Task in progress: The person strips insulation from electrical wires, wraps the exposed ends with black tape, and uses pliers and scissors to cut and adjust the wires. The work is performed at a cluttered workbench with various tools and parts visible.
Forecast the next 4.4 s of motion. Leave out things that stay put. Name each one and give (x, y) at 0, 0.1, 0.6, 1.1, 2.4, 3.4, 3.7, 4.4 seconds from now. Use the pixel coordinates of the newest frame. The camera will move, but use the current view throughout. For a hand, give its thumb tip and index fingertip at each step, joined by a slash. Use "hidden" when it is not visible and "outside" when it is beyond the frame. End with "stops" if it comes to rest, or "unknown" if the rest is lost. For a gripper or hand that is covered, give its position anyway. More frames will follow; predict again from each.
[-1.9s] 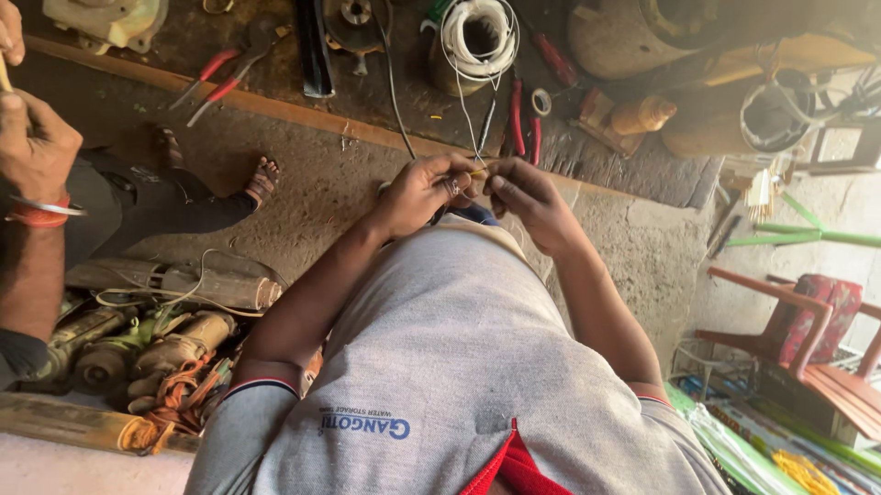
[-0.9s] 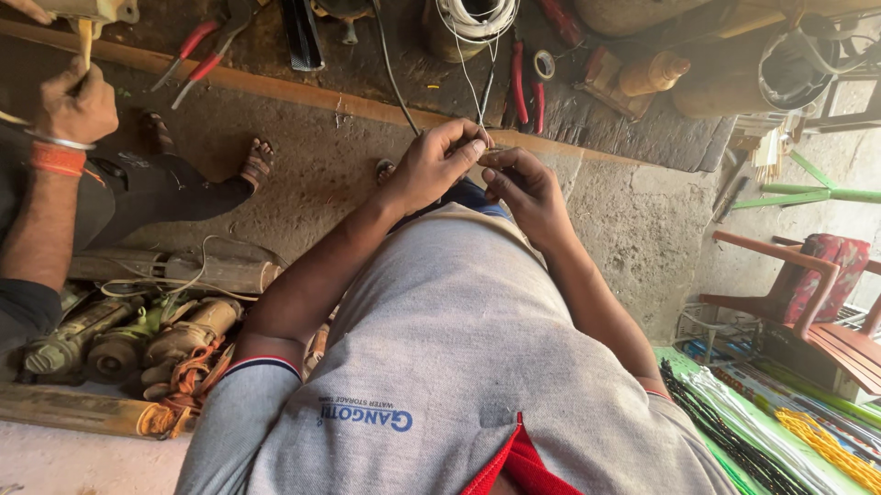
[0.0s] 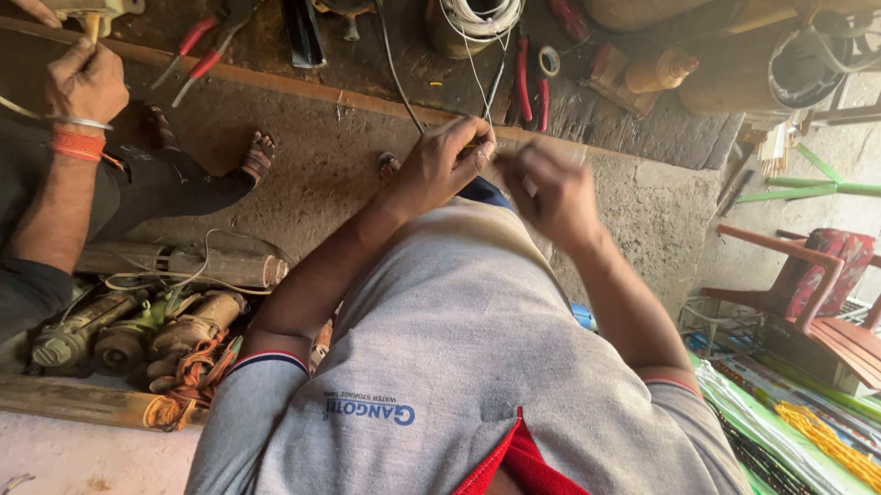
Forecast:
electrical cable with spliced wire ends: (487, 132) (489, 129) (487, 130) (483, 122) (487, 121) (486, 115) stops
right hand: (504, 166)/(500, 159) (517, 142)/(514, 137) (497, 164)/(494, 155) (500, 155)/(501, 153) (482, 190)/(481, 179) (512, 138)/(510, 131) (511, 145)/(511, 133) (504, 147)/(504, 140)

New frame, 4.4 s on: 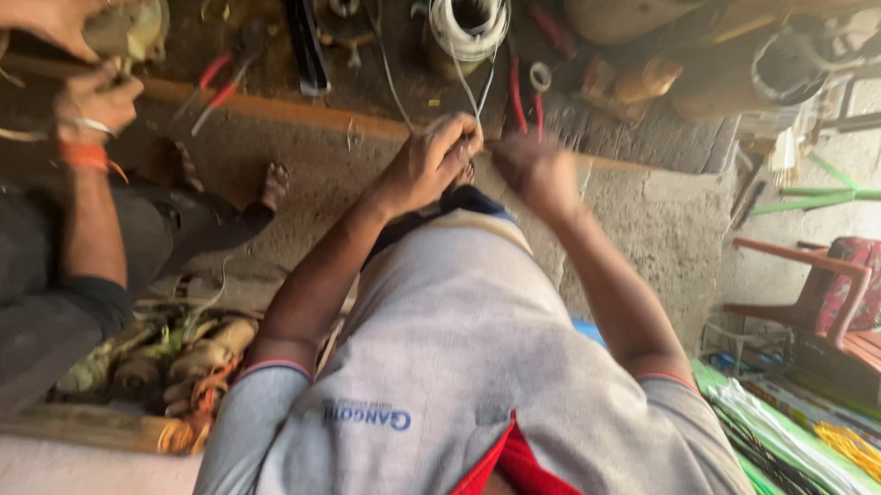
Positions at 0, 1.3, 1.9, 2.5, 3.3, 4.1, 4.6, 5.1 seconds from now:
electrical cable with spliced wire ends: (476, 127) (476, 127) (477, 130) (481, 123) (477, 141) (485, 135) (519, 123) (514, 118)
red-handled combination pliers: (527, 111) (527, 111) (527, 111) (527, 111) (527, 111) (542, 109) (676, 164) (573, 182)
thin white tying strip: hidden hidden hidden hidden hidden (543, 184) (594, 115) (587, 75)
left hand: (478, 145)/(475, 142) (476, 152)/(475, 147) (479, 152)/(476, 147) (480, 148)/(477, 143) (480, 156)/(474, 150) (485, 148)/(483, 148) (520, 138)/(517, 122) (518, 142)/(516, 123)
right hand: (493, 158)/(493, 152) (496, 164)/(491, 156) (500, 168)/(499, 165) (500, 156)/(501, 158) (487, 177)/(494, 164) (532, 115)/(550, 105) (640, 175)/(644, 161) (552, 218)/(549, 202)

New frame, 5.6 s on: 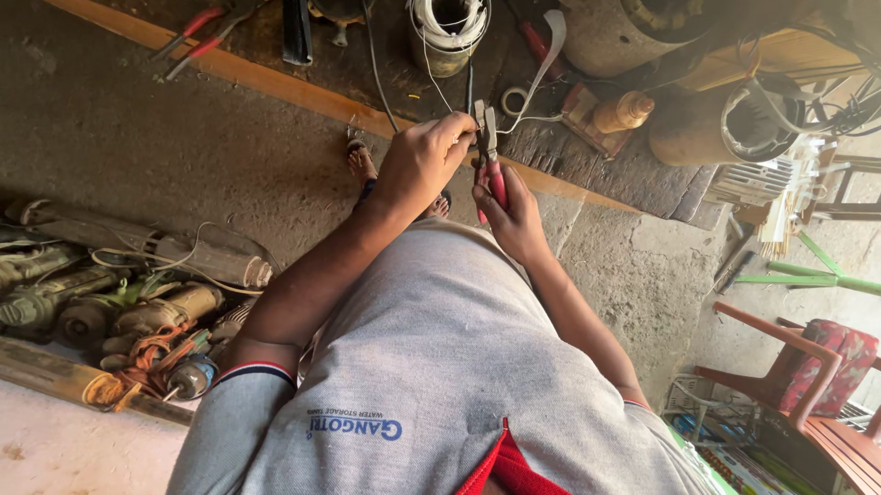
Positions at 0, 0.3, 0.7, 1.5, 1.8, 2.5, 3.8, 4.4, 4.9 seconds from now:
electrical cable with spliced wire ends: (465, 122) (463, 120) (462, 119) (462, 124) (460, 122) (462, 108) (450, 125) (447, 125) (425, 132)
red-handled combination pliers: (490, 162) (487, 160) (482, 161) (490, 177) (492, 173) (487, 179) (489, 177) (478, 167) (483, 110)
strip of black tape: hidden hidden hidden (465, 156) (463, 156) (459, 146) (455, 164) (457, 161) (429, 159)
thin white tying strip: (540, 76) (542, 89) (516, 70) (507, 75) (503, 107) (520, 75) hidden hidden hidden
left hand: (471, 137)/(470, 127) (470, 137)/(469, 127) (467, 137)/(467, 127) (467, 134)/(461, 125) (465, 135)/(460, 124) (456, 125)/(458, 116) (451, 140)/(447, 131) (450, 143)/(445, 136) (412, 140)/(404, 108)
right hand: (476, 190)/(484, 178) (473, 187)/(480, 176) (472, 178)/(488, 164) (484, 197)/(494, 158) (488, 192)/(503, 155) (482, 196)/(479, 170) (489, 191)/(495, 157) (476, 185)/(485, 157) (493, 122)/(507, 83)

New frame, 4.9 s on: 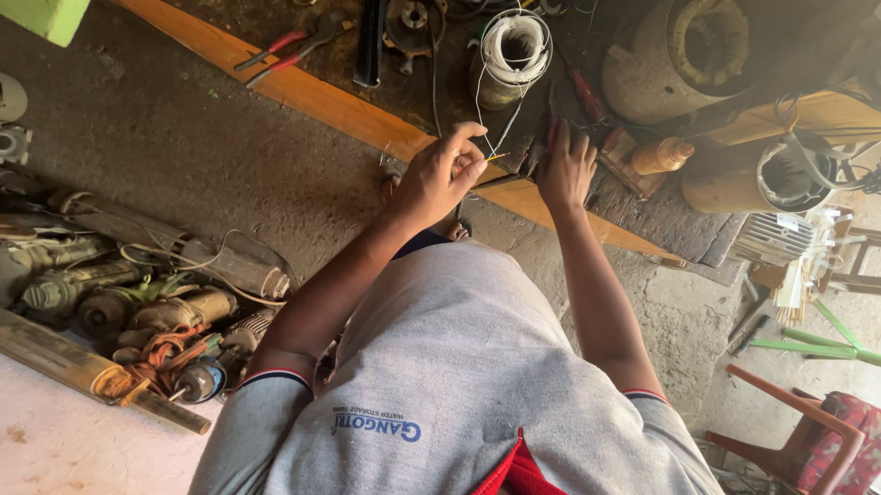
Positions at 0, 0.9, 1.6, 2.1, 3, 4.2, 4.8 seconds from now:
electrical cable with spliced wire ends: (490, 155) (481, 153) (506, 149) (524, 146) (514, 142) (478, 143) (479, 119)
red-handled combination pliers: (546, 142) (585, 85) (585, 85) (585, 85) (585, 85) (585, 85) (597, 66)
large brass-handled scissors: hidden outside (519, 109) (589, 221) (538, 187) (602, 78) (617, 57)
strip of black tape: (498, 180) hidden hidden hidden hidden (534, 121) (534, 121)
left hand: (484, 160)/(483, 130) outside (489, 103)/(508, 114) (527, 142)/(535, 116) (523, 149)/(531, 137) (482, 140)/(487, 131) (484, 103)/(488, 104)
right hand: (549, 155)/(568, 119) (544, 166)/(563, 148) (499, 161)/(498, 142) (541, 232)/(546, 231) (500, 224)/(533, 228) (604, 106)/(611, 105) (565, 110)/(582, 91)

